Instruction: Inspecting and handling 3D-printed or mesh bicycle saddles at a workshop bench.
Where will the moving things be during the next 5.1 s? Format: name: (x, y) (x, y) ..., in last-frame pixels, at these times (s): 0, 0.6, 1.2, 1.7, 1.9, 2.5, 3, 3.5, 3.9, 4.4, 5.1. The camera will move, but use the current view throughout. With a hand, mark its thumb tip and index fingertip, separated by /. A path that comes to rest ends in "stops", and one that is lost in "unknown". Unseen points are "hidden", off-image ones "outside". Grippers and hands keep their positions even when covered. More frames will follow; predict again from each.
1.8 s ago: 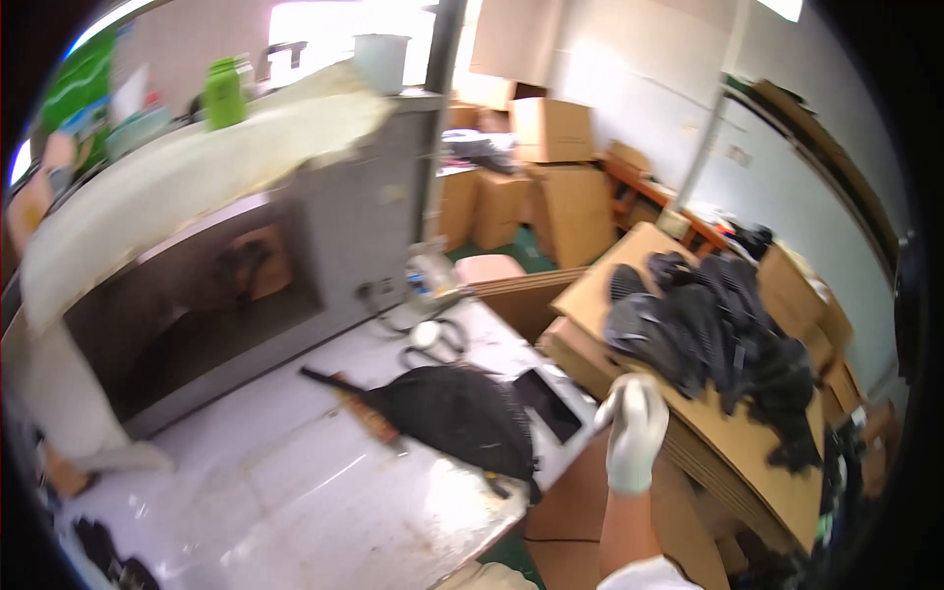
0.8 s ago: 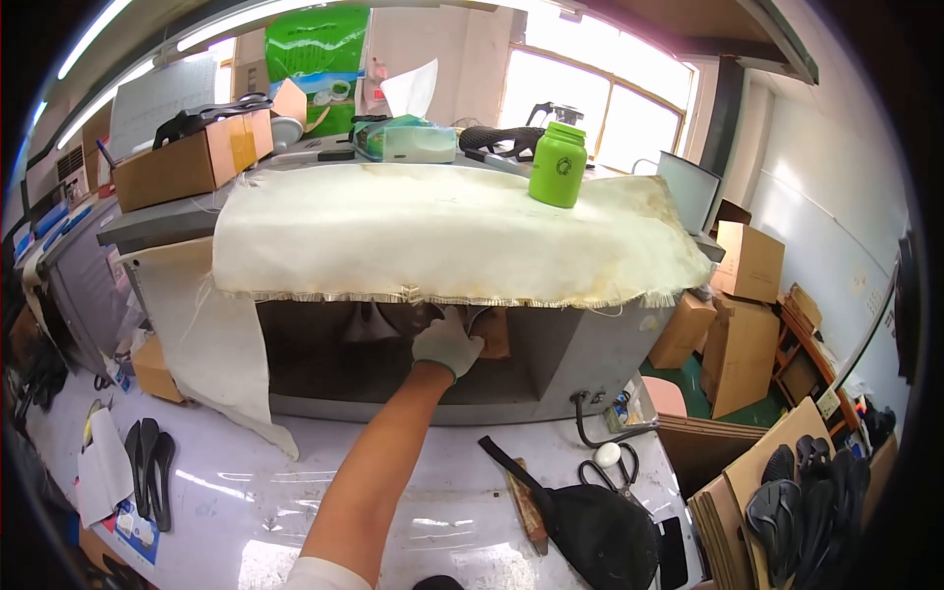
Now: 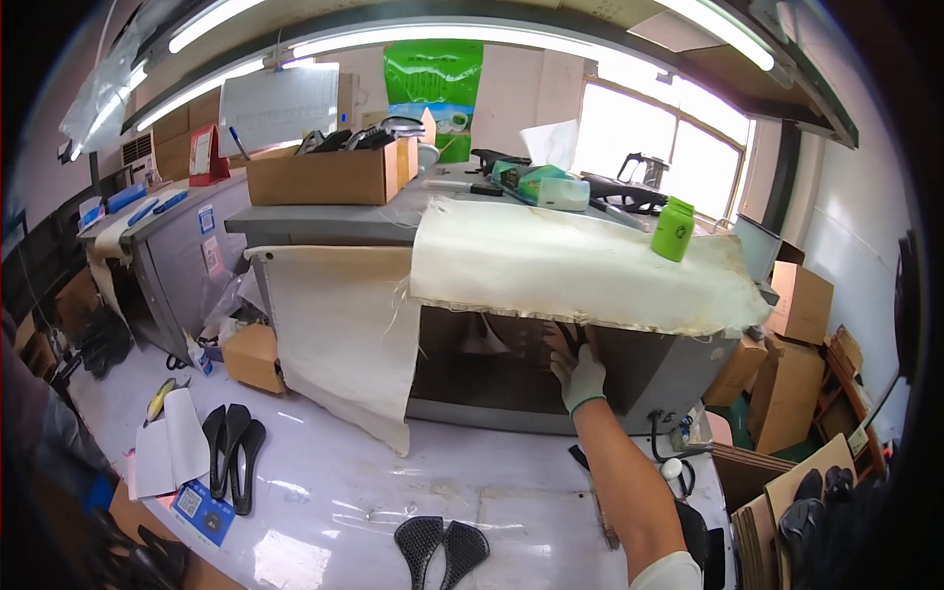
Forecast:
black honeycomb mesh saddle pad: (441, 552) (441, 552) (441, 552) (441, 552) (441, 552) (441, 552) (428, 563) outside outside stops
smooth black saddle shell: (484, 336) (470, 360) (485, 548) (550, 547) (565, 544) (595, 583) outside outside outside outside outside
smooth black saddle shell: (164, 556) (164, 556) (164, 556) outside outside (514, 362) (514, 362) (514, 362) (514, 362) (514, 362) hidden
left hand: outside outside (212, 589)/(228, 587) outside outside (457, 398)/(464, 396) (394, 581)/(409, 570) outside outside/(497, 583) outside/(486, 585) outside
right hand: (585, 349)/(575, 348) (487, 356)/(482, 356) (563, 533)/(550, 515) (589, 564)/(601, 540) (590, 572)/(600, 551) outside outside outside outside/(537, 589) outside outside

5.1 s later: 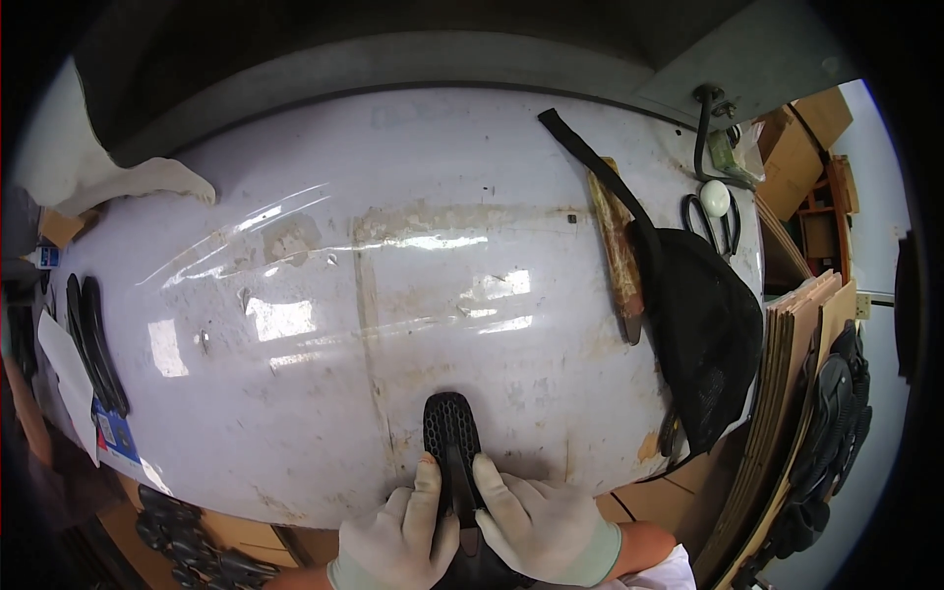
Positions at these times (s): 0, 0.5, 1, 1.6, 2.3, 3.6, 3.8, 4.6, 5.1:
black honeycomb mesh saddle pad: (460, 494) (463, 508) (476, 521) (473, 520) (472, 517) (456, 517) (460, 511) (461, 507) (457, 499)
left hand: (453, 516)/(437, 467) (460, 486)/(442, 421) (447, 467)/(451, 404) (439, 466)/(443, 406) (447, 461)/(446, 404) (353, 583)/(391, 527) outside/(433, 552) outside/(437, 552) (421, 556)/(436, 545)
right hand: (481, 524)/(482, 461) (479, 502)/(486, 448) (522, 589)/(502, 567) (528, 581)/(503, 559) outside/(498, 555) (516, 549)/(499, 540) (514, 552)/(498, 540) (514, 548)/(496, 538) (510, 547)/(489, 537)

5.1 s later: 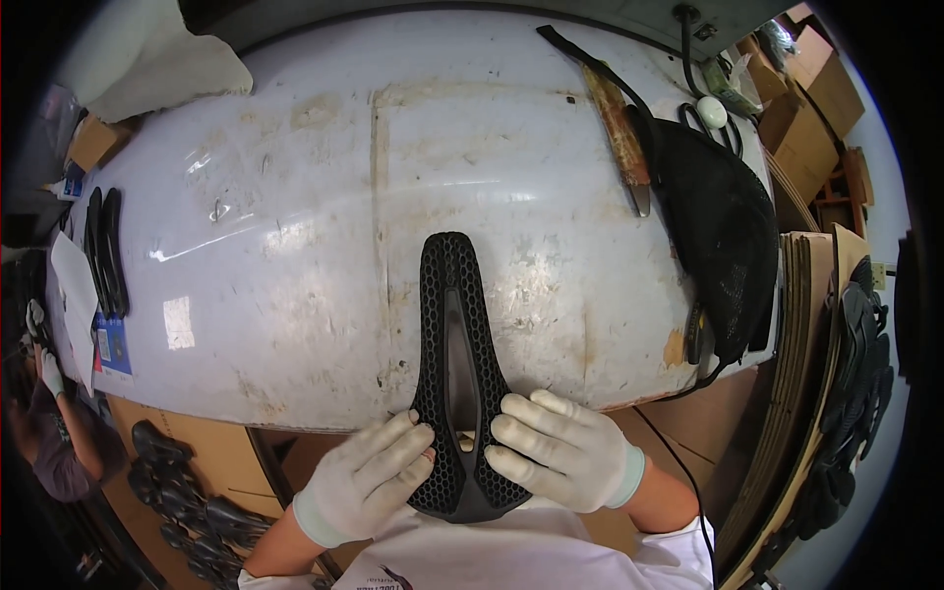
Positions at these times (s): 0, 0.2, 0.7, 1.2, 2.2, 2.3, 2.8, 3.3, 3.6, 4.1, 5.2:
black honeycomb mesh saddle pad: (460, 395) (458, 395) (454, 402) (452, 491) (456, 537) (446, 535) (426, 515) (374, 525) (384, 515) (436, 519) (392, 535)
smooth black saddle shell: (465, 413) (463, 412) (461, 418) (454, 502) (438, 496) (428, 496) (393, 494) (378, 503) (395, 493) (429, 498) (392, 484)
left hand: (413, 480)/(432, 462) (422, 486)/(443, 468) (413, 371)/(412, 301) (442, 487)/(433, 420) (442, 535)/(450, 501) (447, 542)/(452, 505) (430, 516)/(449, 491) (284, 572)/(193, 481) (257, 560)/(295, 496) (308, 530)/(348, 491) outside/(363, 513)
right hand: (521, 468)/(496, 446) (519, 470)/(503, 451) (521, 458)/(498, 446) (527, 524)/(505, 457) (445, 567)/(496, 524) (437, 565)/(490, 525) (450, 545)/(492, 516) (487, 537)/(525, 500) (533, 493)/(539, 466) (540, 531)/(575, 487) (451, 517)/(494, 459)

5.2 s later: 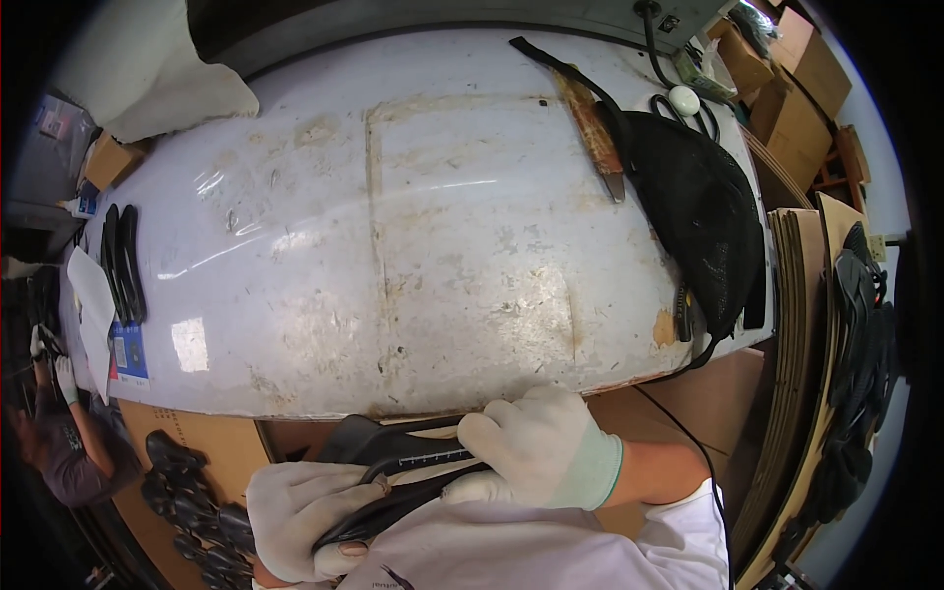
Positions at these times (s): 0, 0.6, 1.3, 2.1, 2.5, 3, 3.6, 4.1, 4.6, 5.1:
black honeycomb mesh saddle pad: (391, 510) (431, 442) (417, 438) (408, 423) (414, 413) (418, 423) (437, 392) (406, 314) (357, 326) (390, 334)
smooth black saddle shell: (391, 460) (435, 387) (421, 383) (429, 370) (430, 363) (425, 367) (441, 360) (405, 334) (367, 344) (401, 349)
left hand: (383, 554)/(364, 490) (387, 470)/(395, 430) (393, 461)/(379, 423) (367, 462)/(378, 405) (415, 446)/(391, 393) (428, 434)/(378, 392) (418, 469)/(369, 324) (463, 463)/(403, 319) (437, 473)/(341, 325) (396, 429)/(375, 352)
right hand: (449, 496)/(490, 441) (486, 460)/(559, 416) (473, 460)/(549, 417) (472, 434)/(535, 386) (474, 425)/(534, 369) (453, 431)/(530, 377) (490, 404)/(548, 334) (455, 392)/(438, 363) (454, 409)/(420, 371) (458, 440)/(440, 378)

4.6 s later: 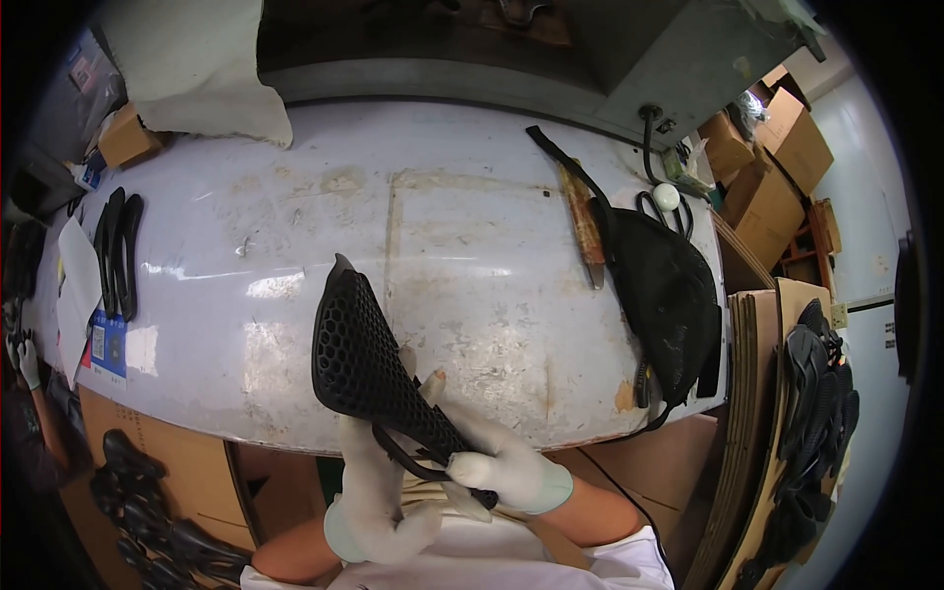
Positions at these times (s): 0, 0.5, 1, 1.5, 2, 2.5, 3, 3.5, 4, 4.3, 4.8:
black honeycomb mesh saddle pad: (369, 369) (395, 380) (428, 489) (420, 513) (438, 496) (480, 480) (481, 482) (481, 486) (470, 495) (459, 493) (496, 485)
smooth black saddle shell: (376, 386) (403, 395) (432, 479) (437, 479) (428, 450) (450, 442) (450, 443) (449, 442) (444, 445) (442, 441) (455, 441)
left hand: (431, 505)/(362, 367) (399, 464)/(380, 394) (399, 528)/(423, 490) (415, 545)/(424, 504) (436, 526)/(433, 475) (454, 517)/(463, 466) (458, 517)/(459, 472) (464, 519)/(463, 473) (464, 521)/(454, 479) (466, 525)/(449, 477) (472, 521)/(456, 483)
right hand: (453, 449)/(412, 416) (450, 478)/(428, 424) (473, 504)/(465, 471) (458, 531)/(474, 498) (463, 509)/(452, 457) (468, 486)/(491, 447) (486, 486)/(494, 455) (481, 487)/(494, 467) (492, 488)/(490, 465) (482, 491)/(480, 465) (476, 508)/(487, 465)

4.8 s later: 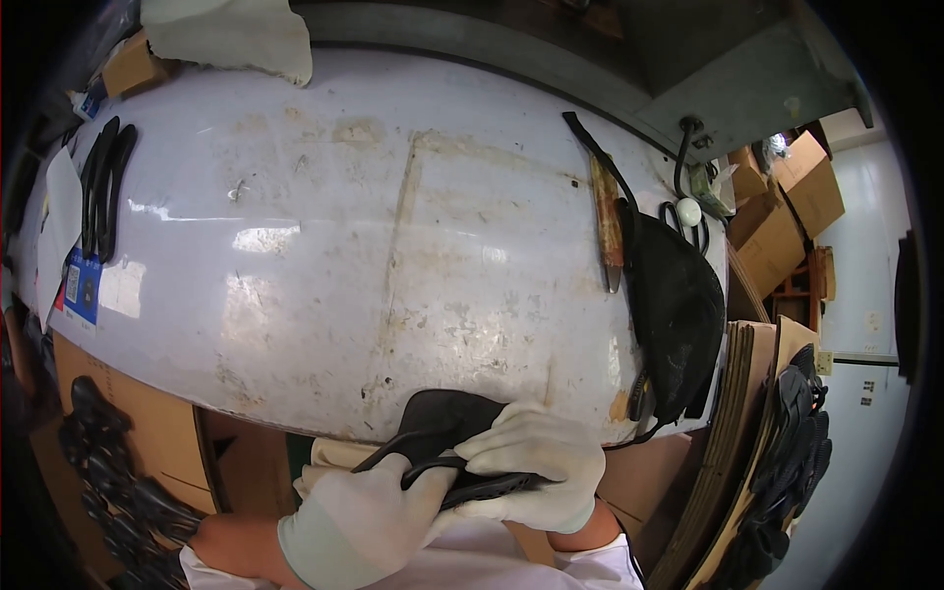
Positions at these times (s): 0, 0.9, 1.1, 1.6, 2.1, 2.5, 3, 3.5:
black honeycomb mesh saddle pad: (484, 485) (444, 390) (407, 414) (441, 448) (414, 480) (420, 484) (427, 487) (428, 490)
smooth black saddle shell: (445, 434) (437, 386) (407, 414) (441, 441) (413, 469) (420, 473) (431, 476) (433, 479)
left hand: (454, 519)/(440, 477) (428, 477)/(446, 462) (414, 489)/(407, 413) (435, 448)/(439, 384) (396, 481)/(388, 431) (404, 491)/(391, 444) (423, 503)/(407, 443) (425, 505)/(408, 451)
right hand: (463, 509)/(480, 465) (557, 396)/(498, 366) (500, 413)/(501, 376) (471, 394)/(472, 379) (416, 437)/(426, 426) (432, 487)/(429, 433) (447, 483)/(449, 442) (449, 487)/(451, 450)

